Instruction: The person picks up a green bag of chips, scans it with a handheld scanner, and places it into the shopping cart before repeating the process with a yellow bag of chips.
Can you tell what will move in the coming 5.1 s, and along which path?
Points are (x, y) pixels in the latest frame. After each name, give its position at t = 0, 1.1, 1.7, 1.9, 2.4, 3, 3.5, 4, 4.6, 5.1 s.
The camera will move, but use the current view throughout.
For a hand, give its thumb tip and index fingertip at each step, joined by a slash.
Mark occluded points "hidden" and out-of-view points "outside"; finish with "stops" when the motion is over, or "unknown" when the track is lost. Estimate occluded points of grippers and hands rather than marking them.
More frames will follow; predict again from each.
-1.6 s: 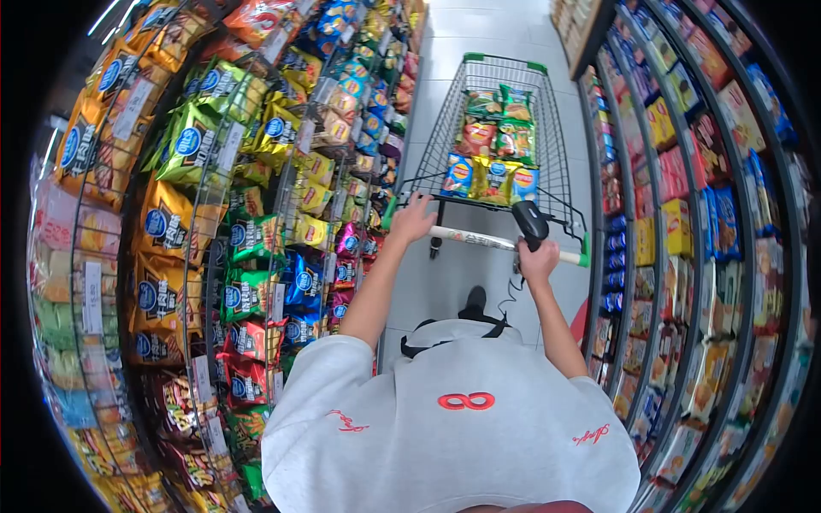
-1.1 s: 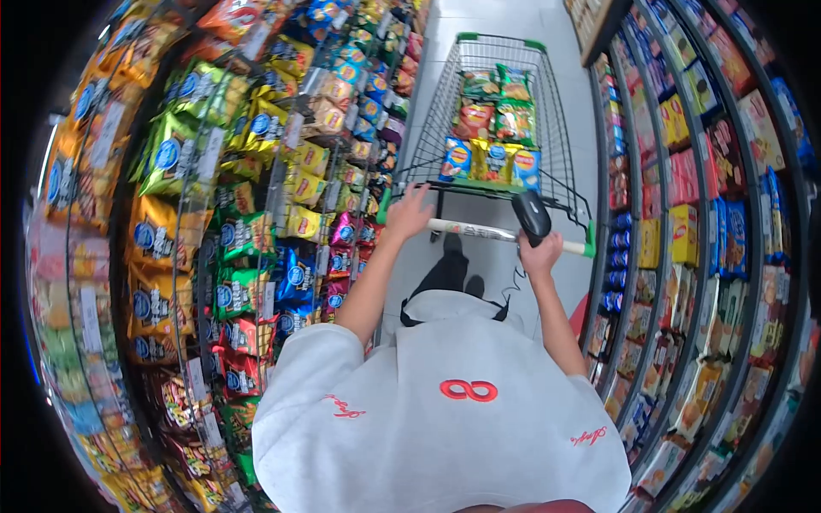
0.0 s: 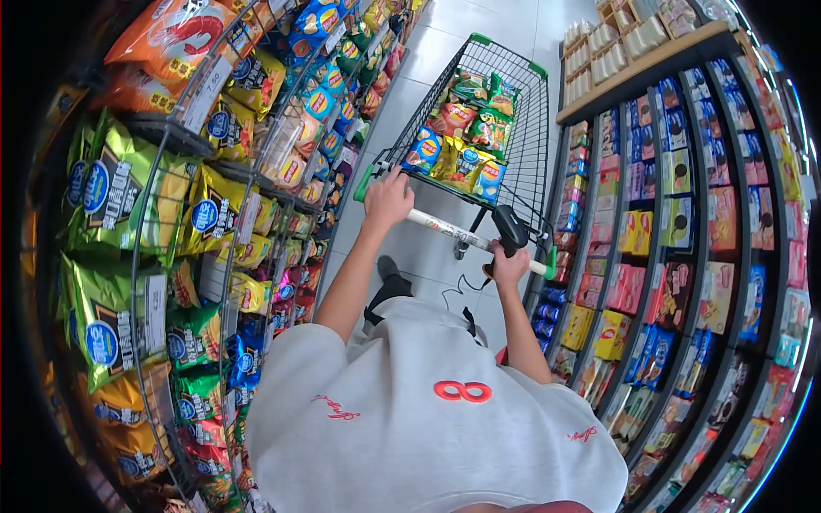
wire shopping cart with green trim: (467, 144) (491, 31) (503, 5) outside outside outside outside (507, 9) (492, 28) (485, 46)
black handheld barcode scanner: (509, 230) (513, 85) (519, 45) (519, 35) (519, 19) (525, 16) (530, 31) (529, 56) (517, 82) (497, 107)
left hand: (409, 190)/(404, 183) (430, 58)/(425, 63) (449, 23)/(442, 27) (452, 13)/(446, 17) outside outside (467, 10)/(461, 13) (461, 29)/(456, 33) outside unknown
right hand: (495, 242)/(498, 244) (504, 92)/(511, 97) (513, 52)/(520, 55) (514, 42)/(520, 45) (513, 24)/(517, 29) (520, 21)/(525, 28) (524, 36)/(532, 44) (525, 64)/(531, 64) (512, 90)/(520, 96) (492, 116)/(503, 126)

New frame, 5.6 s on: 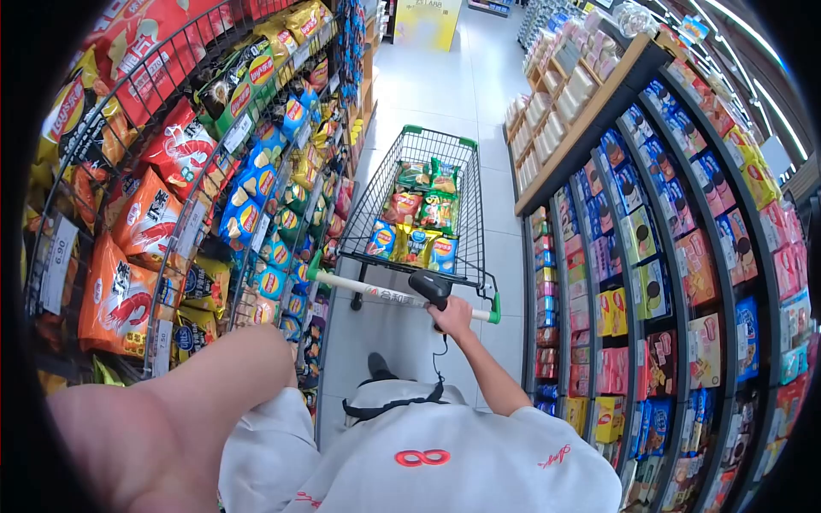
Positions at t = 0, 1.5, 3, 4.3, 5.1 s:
wire shopping cart with green trim: (421, 218) (418, 300) (415, 437) (400, 491) (413, 431)
black handheld barcode scanner: (431, 287) (433, 399) outside outside outside
right hand: (427, 306)/(440, 307) (430, 418)/(439, 411) outside outside outside

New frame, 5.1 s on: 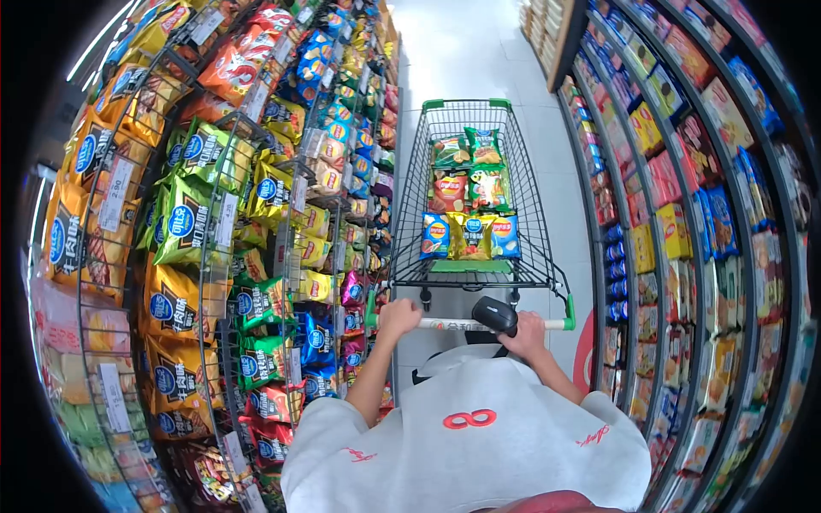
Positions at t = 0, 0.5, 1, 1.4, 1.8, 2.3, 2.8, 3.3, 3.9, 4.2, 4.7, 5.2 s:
wire shopping cart with green trim: (471, 205) (468, 168) (468, 139) (465, 116) (469, 98) (472, 87) (468, 88) (460, 92) stops
black handheld barcode scanner: (495, 315) (501, 243) (498, 196) (487, 167) (482, 136) (482, 119) (484, 112) (487, 86) (427, 63) (417, 68) (410, 73) (410, 79)
shiny yellow chip bag with blue logo: (471, 235) (471, 235) (471, 235) (471, 235) (466, 104) (469, 44) (417, 45) (389, 59) (359, 81) (351, 92) (347, 110) (345, 119)
left hand: (418, 309)/(413, 310) (419, 240)/(415, 246) (440, 142)/(440, 143) (484, 141)/(478, 133) (485, 125)/(480, 119) (455, 77)/(454, 73) (401, 59)/(401, 56) (356, 62)/(357, 58) (324, 90)/(325, 87) (315, 101)/(316, 98) (312, 119)/(311, 115) (304, 105)/(304, 103)
right hand: (501, 334)/(509, 327) (506, 259)/(516, 254) (504, 209)/(516, 206) (497, 176)/(503, 170) (490, 143)/(496, 139) (490, 128)/(494, 126) (490, 119)/(493, 117) (485, 96)/(482, 94) (427, 76)/(426, 73) (418, 81)/(417, 79) (411, 85)/(411, 83) (412, 92)/(411, 89)

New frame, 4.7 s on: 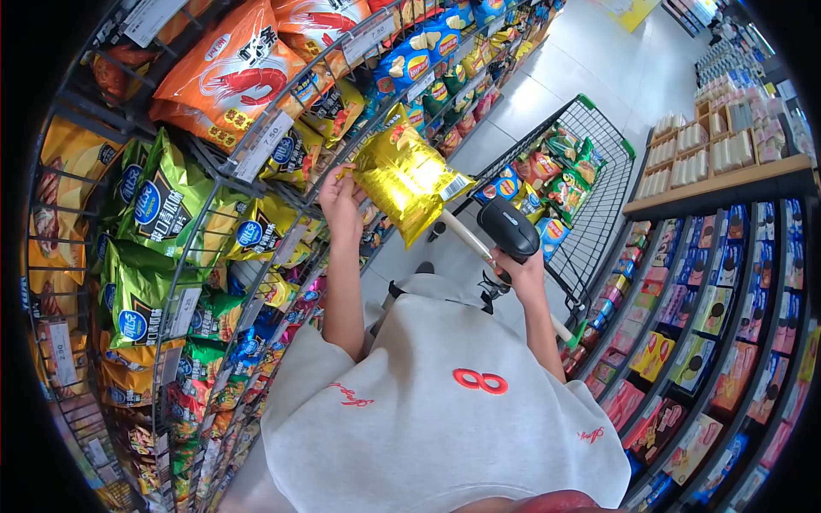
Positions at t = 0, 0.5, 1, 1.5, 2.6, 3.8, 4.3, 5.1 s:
black handheld barcode scanner: (508, 230) (500, 236) (485, 236) (493, 227) (519, 251) (520, 263) (519, 265) (533, 270)
shiny yellow chip bag with blue logo: (405, 176) (394, 190) (346, 181) (423, 191) (455, 274) (314, 139) (330, 118) (311, 158)
left hand: (349, 174)/(351, 164) (335, 188)/(338, 179) (304, 200)/(305, 194) (456, 233)/(450, 239) (439, 300)/(440, 252) (328, 159)/(313, 137) (338, 146)/(323, 133) (426, 195)/(423, 161)
right hand: (493, 252)/(496, 243) (485, 261)/(490, 249) (474, 262)/(476, 255) (474, 244)/(476, 228) (498, 270)/(504, 252) (503, 275)/(506, 262) (503, 276)/(505, 265) (519, 274)/(514, 270)

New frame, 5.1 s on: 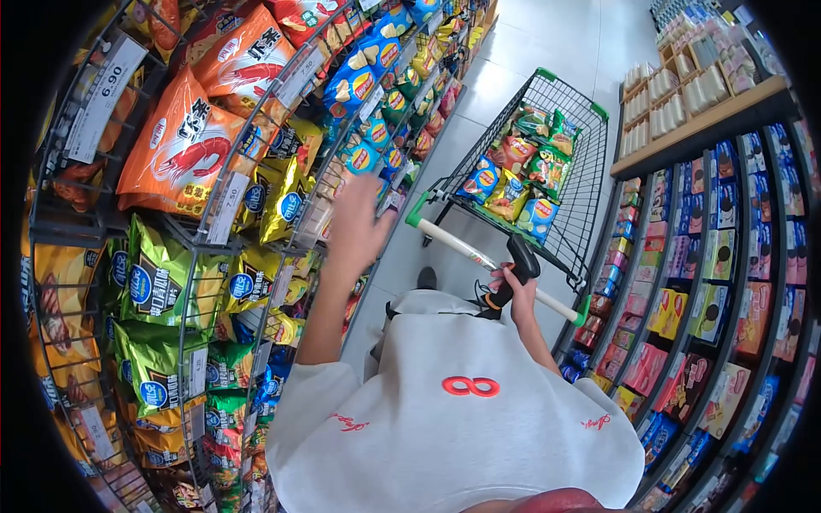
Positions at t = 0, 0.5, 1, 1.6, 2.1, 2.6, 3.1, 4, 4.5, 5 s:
wire shopping cart with green trim: (523, 173) (532, 159) (544, 136) (552, 104) (573, 69) (575, 45) (564, 17) outside stops
black handheld barcode scanner: (521, 260) (515, 234) (587, 231) (606, 191) (614, 134) (609, 89) (608, 69) (610, 40) (609, 30) (609, 32)
left hand: (391, 216)/(380, 184) (441, 214)/(440, 208) (460, 186)/(460, 183) (484, 162)/(480, 154) (519, 114)/(506, 105) (524, 72)/(512, 66) (525, 40)/(515, 36) (534, 12)/(527, 10) (539, 4)/(532, 3) (537, 6)/(531, 4)
right hand: (507, 268)/(503, 264) (506, 243)/(501, 245) (577, 233)/(574, 239) (599, 194)/(599, 198) (609, 136)/(609, 144) (605, 90)/(608, 100) (606, 72)/(612, 78) (608, 43)/(613, 49) (607, 33)/(610, 38) (606, 34)/(610, 40)

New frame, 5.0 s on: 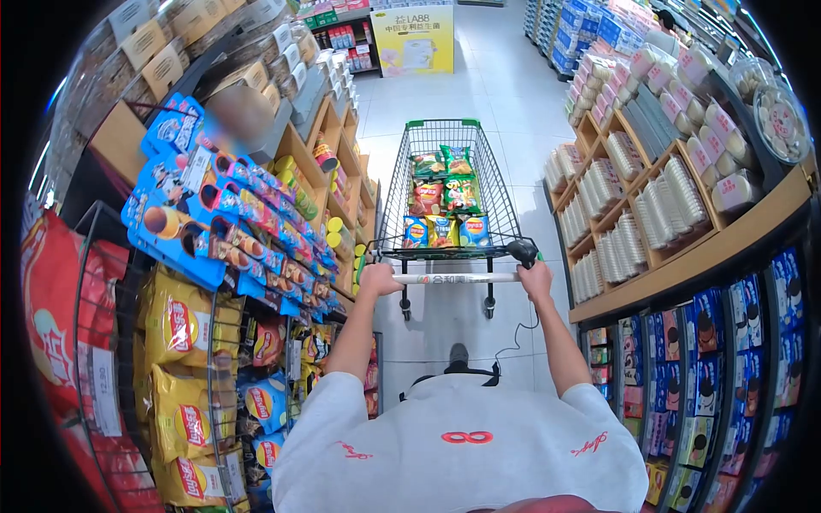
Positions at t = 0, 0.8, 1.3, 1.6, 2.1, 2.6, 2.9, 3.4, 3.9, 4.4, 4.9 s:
wire shopping cart with green trim: (445, 201) (420, 270) (435, 313) (460, 342) (485, 395) (474, 438) (455, 475) outside outside outside outside
black handheld barcode scanner: (522, 253) (527, 314) (533, 349) (543, 376) (558, 416) (557, 452) (549, 487) outside outside outside outside
left hand: (399, 288)/(390, 279) (391, 353)/(385, 345) (399, 392)/(392, 382) (414, 423)/(401, 413) (430, 464)/(420, 455) (429, 492)/(419, 482) outside/(411, 510) outside outside outside outside
right hand: (520, 267)/(526, 268) (523, 328)/(530, 328) (529, 365)/(535, 362) (539, 391)/(545, 386) (555, 429)/(556, 427) (550, 463)/(555, 457) (540, 496)/(547, 490) outside outside outside outside

